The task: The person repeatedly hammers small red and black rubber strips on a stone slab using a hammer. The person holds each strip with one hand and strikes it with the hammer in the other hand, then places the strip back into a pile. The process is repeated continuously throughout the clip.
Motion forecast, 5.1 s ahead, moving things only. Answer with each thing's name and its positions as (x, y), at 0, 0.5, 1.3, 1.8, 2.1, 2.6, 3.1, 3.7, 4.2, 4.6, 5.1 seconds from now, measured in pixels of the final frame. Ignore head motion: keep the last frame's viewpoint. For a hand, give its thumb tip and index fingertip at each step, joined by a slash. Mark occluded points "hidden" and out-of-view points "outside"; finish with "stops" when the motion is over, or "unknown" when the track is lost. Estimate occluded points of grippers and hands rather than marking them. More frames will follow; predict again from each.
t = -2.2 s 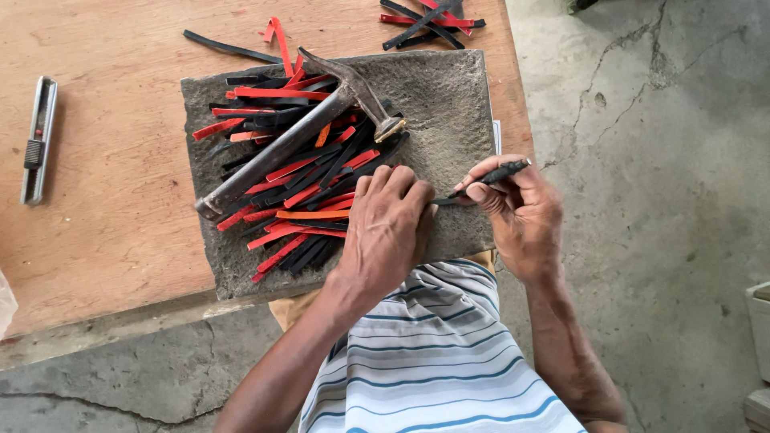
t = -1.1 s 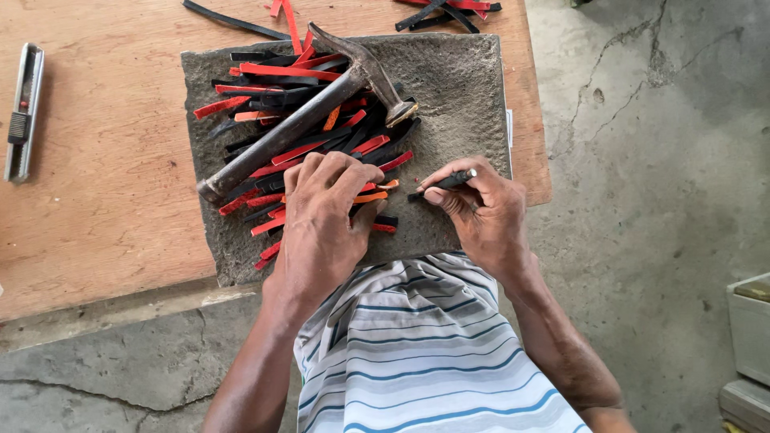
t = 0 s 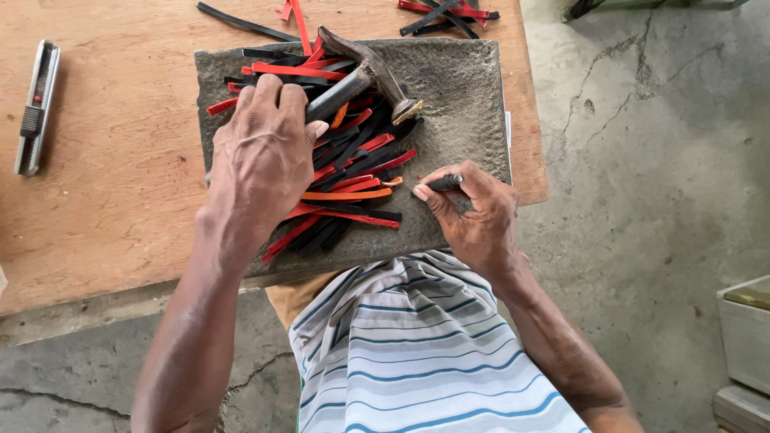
metal cobbler's hammer: (333, 99) (338, 110) (351, 86) (398, 134) (365, 102) (350, 90) (350, 90) (350, 90) (349, 87) (341, 82) (390, 107)
black metal hole punch: (442, 184) (437, 185) (436, 183) (437, 185) (447, 187) (486, 160) (522, 190) (524, 162) (475, 171) (461, 167) (451, 168)
black rubber strip: hidden hidden (489, 176) (488, 180) (462, 203) (449, 225) (442, 220) (475, 210) (487, 183) (482, 182) (469, 180)
left hand: (321, 126)/(297, 111) (322, 135)/(308, 111) (305, 150)/(340, 65) (356, 157)/(374, 91) (352, 116)/(347, 79) (450, 196)/(441, 171) (451, 208)/(442, 164) (455, 231)/(456, 200) (347, 129)/(326, 98) (324, 99)/(304, 92) (363, 140)/(377, 76)
right hand: (417, 190)/(430, 183) (418, 194)/(424, 179) (420, 198)/(421, 190) (415, 203)/(417, 196) (426, 193)/(426, 184) (455, 170)/(466, 158) (496, 197)/(501, 184) (495, 168)/(501, 155) (456, 176)/(460, 163) (444, 183)/(446, 170) (434, 180)/(433, 173)

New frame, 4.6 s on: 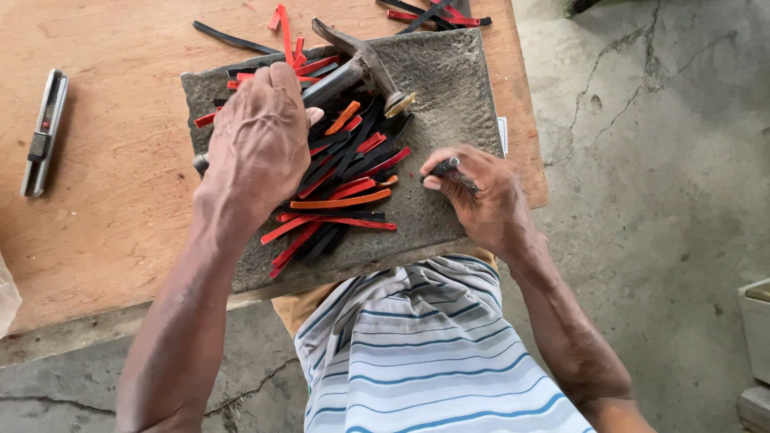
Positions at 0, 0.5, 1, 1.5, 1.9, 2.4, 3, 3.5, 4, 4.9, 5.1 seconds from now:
metal cobbler's hammer: (321, 93) (354, 112) (369, 123) (339, 90) stops
black metal hole punch: (443, 168) (434, 169) (453, 162) (474, 153) (495, 166) (568, 147) (494, 164) (488, 160) (480, 154) (460, 175) (457, 179)
black rubber strip: (464, 182) (452, 180) (439, 178) (426, 177) (451, 180) (479, 182) (421, 183) (433, 175) (432, 174) (460, 186) (461, 188)
left hand: (306, 110)/(286, 105) (332, 146)/(339, 84) (331, 153)/(352, 100) (405, 162)/(411, 138) (422, 198)/(449, 164) (466, 197)/(479, 172) (490, 253)/(482, 204) (417, 187)/(421, 134) (394, 210)/(396, 161) (384, 187)/(380, 127) (318, 131)/(300, 77)
right hand: (427, 185)/(428, 172) (418, 182)/(416, 175) (421, 181)/(417, 172) (444, 161)/(460, 148) (470, 172)/(476, 162) (543, 150)/(552, 140) (470, 174)/(474, 162) (462, 168)/(465, 159) (453, 156)/(459, 150) (435, 184)/(444, 171) (435, 189)/(439, 175)

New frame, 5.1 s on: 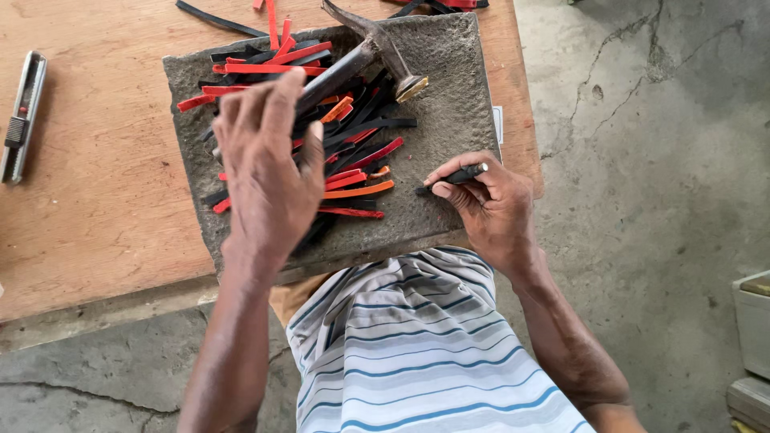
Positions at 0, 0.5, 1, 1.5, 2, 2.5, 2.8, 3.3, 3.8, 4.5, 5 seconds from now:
metal cobbler's hammer: (330, 79) (334, 81) (346, 73) (357, 50) (413, 62) (380, 83) (335, 94) (335, 103) stops
black metal hole punch: (460, 176) (449, 185) (441, 180) (443, 177) (444, 179) (445, 181) (453, 180) (454, 188) (460, 191) (506, 192) (524, 193)
black rubber strip: (463, 185) (462, 191) (467, 196) hidden hidden hidden hidden hidden (419, 203) (462, 212) (480, 163)
left hand: (315, 125)/(295, 68) (326, 108)/(311, 75) (322, 75)/(313, 75) (327, 90)/(304, 49) (311, 127)/(357, 50) (351, 119)/(354, 56) (349, 124)/(359, 84) (411, 204)/(409, 139) (423, 212)/(423, 140) (430, 206)/(427, 201) (451, 190)/(458, 157)
right hand: (436, 186)/(441, 172) (430, 194)/(430, 184) (424, 194)/(424, 183) (425, 192)/(427, 188) (425, 197)/(425, 191) (427, 199)/(425, 190) (434, 196)/(433, 180) (428, 198)/(439, 185) (436, 202)/(441, 189) (478, 200)/(491, 183) (496, 200)/(506, 183)

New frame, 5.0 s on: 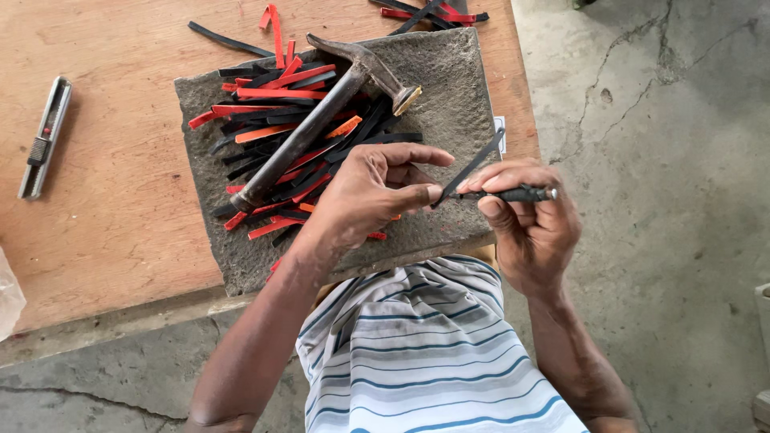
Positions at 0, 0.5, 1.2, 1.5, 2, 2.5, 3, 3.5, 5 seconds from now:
black metal hole punch: (510, 195) (486, 205) (480, 180) (478, 178) (467, 95) (484, 77) (539, 163) (487, 188) (435, 195)
black rubber strip: (469, 166) (456, 162) (422, 7) stops
red rubber strip: hidden hidden hidden hidden hidden (438, 199) (466, 199) (445, 199) (452, 204)
left hand: (442, 194)/(450, 161) (441, 180)/(449, 173) (390, 131)/(396, 127) (384, 168)/(388, 161) (408, 202)/(424, 180) (427, 204)/(431, 196) (445, 219)/(457, 171) (438, 205)/(446, 146) (325, 143)/(296, 117)
right hand: (483, 202)/(493, 185) (456, 207)/(469, 193) (455, 187)/(465, 177) (456, 182)/(465, 175) (463, 105)/(456, 109) (461, 92)/(454, 100) (515, 175)/(513, 162) (465, 196)/(472, 182) (417, 203)/(425, 191)

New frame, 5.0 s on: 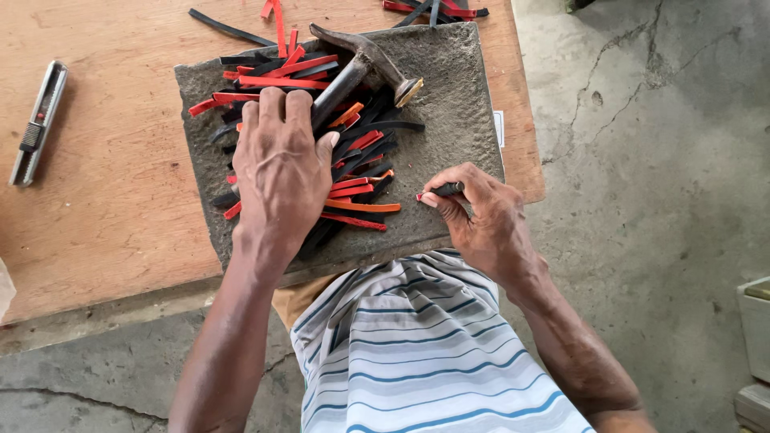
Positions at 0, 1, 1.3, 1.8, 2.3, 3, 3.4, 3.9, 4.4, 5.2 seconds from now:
metal cobbler's hammer: (325, 103) (334, 113) (375, 151) outside (347, 59) (328, 105) stops
black metal hole punch: (443, 190) (443, 189) (438, 186) (437, 186) (440, 189) (477, 168) (483, 169) (514, 163) (556, 150) (499, 181)
red rubber strip: (460, 198) (472, 195) (475, 194) (473, 194) (474, 198) (439, 229) (420, 236) (438, 228) (476, 179) (445, 200)
left hand: (332, 138)/(304, 110) (325, 140)/(337, 70) (342, 185)/(382, 108) (298, 149)/(326, 96) (329, 166)/(353, 96) (411, 178)/(405, 159) (436, 200)/(442, 190) (433, 186)/(438, 199) (465, 174)/(467, 171) (426, 211)/(444, 142)
right hand: (424, 197)/(432, 186) (427, 198)/(424, 191) (423, 199)/(424, 190) (422, 199)/(422, 193) (424, 196)/(426, 194) (447, 180)/(458, 168) (455, 177)/(461, 168) (489, 173)/(492, 157) (532, 161)/(533, 147) (477, 190)/(479, 178)

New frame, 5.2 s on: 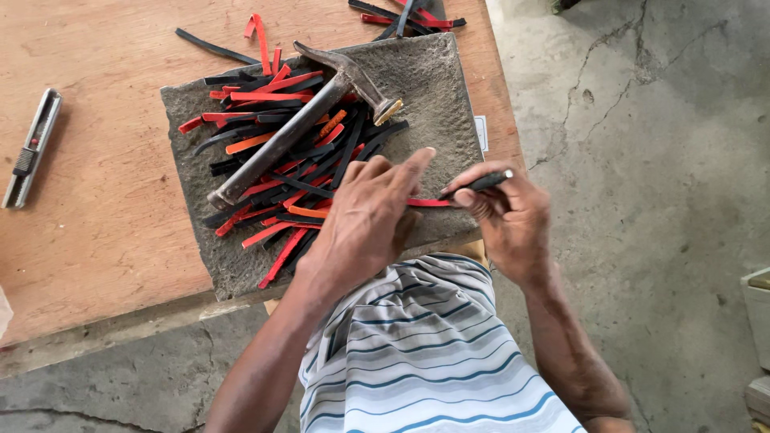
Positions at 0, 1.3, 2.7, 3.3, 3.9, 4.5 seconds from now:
metal cobbler's hammer: (308, 115) (306, 118) (314, 82) (225, 23) (322, 108) (319, 119)
black metal hole punch: (481, 183) (432, 197) (426, 190) (425, 192) (449, 186) (443, 202)
red rubber strip: (430, 203) (453, 199) (458, 196) stops
left hand: (412, 215)/(425, 146) (317, 154)/(290, 122) (293, 143)/(316, 89) (237, 133)/(251, 64) (352, 153)/(351, 118) (429, 206)/(432, 194)
right hand: (460, 192)/(462, 181) (413, 206)/(416, 197) (411, 203)/(409, 199) (407, 204)/(411, 199) (428, 197)/(428, 185) (417, 208)/(436, 196)

